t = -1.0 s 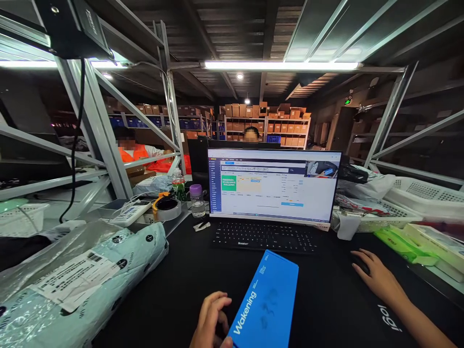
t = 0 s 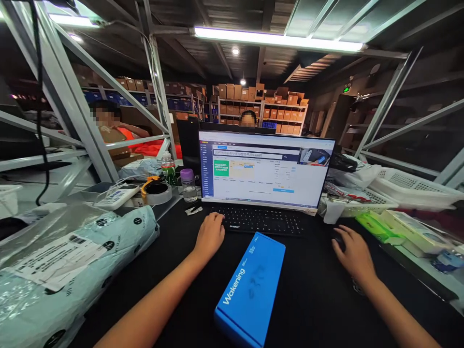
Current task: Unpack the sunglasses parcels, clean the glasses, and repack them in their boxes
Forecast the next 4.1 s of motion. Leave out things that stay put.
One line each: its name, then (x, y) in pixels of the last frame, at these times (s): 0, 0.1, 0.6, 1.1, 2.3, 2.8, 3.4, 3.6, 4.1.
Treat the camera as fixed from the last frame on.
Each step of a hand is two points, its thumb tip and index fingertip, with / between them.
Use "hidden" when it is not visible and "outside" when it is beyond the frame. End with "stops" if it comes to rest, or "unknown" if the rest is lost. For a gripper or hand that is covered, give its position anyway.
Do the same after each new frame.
right hand: (330, 242)/(330, 232) (310, 243)/(306, 237) (237, 228)/(232, 234) (233, 226)/(236, 219) (248, 220)/(244, 210) (244, 225)/(246, 208) (334, 235)/(337, 231) (336, 242)/(339, 233) (335, 243)/(334, 234)

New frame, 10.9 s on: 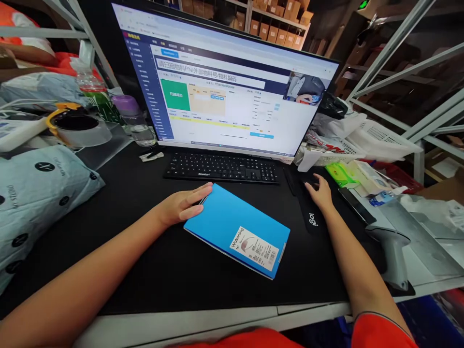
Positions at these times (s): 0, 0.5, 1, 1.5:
left hand: (201, 216)/(194, 213) (199, 208)/(208, 202) (199, 206)/(205, 202) (202, 205)/(207, 200)

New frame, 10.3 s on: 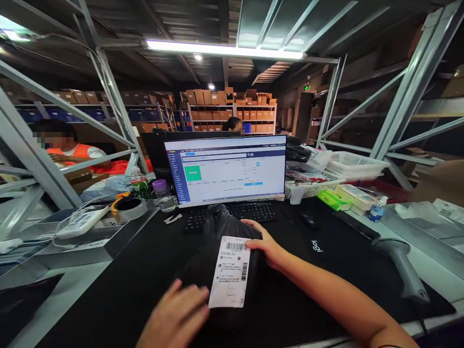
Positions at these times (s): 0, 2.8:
gray barcode scanner: (400, 261) (272, 276)
black plastic parcel with white label: (221, 263) (195, 257)
left hand: (205, 330)/(203, 313) (202, 279)/(177, 260)
right hand: (246, 245)/(241, 221) (272, 310)/(273, 283)

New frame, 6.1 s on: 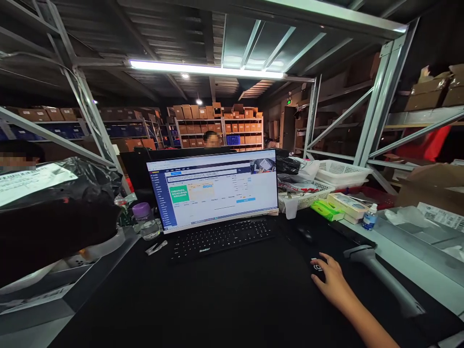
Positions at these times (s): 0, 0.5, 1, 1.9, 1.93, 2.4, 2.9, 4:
black plastic parcel with white label: hidden hidden (166, 300) (166, 347) (166, 345) (167, 346) (171, 332) (172, 339)
black utility knife: (287, 235) (287, 235) (287, 235) (281, 221) (270, 231) (196, 291) (292, 244) (279, 260)
right hand: (315, 275)/(311, 265) (315, 275)/(311, 265) (295, 256)/(293, 247) (289, 238)/(283, 229) (285, 242)/(276, 231) (236, 276)/(215, 272) (296, 245)/(295, 239) (193, 347)/(211, 339)

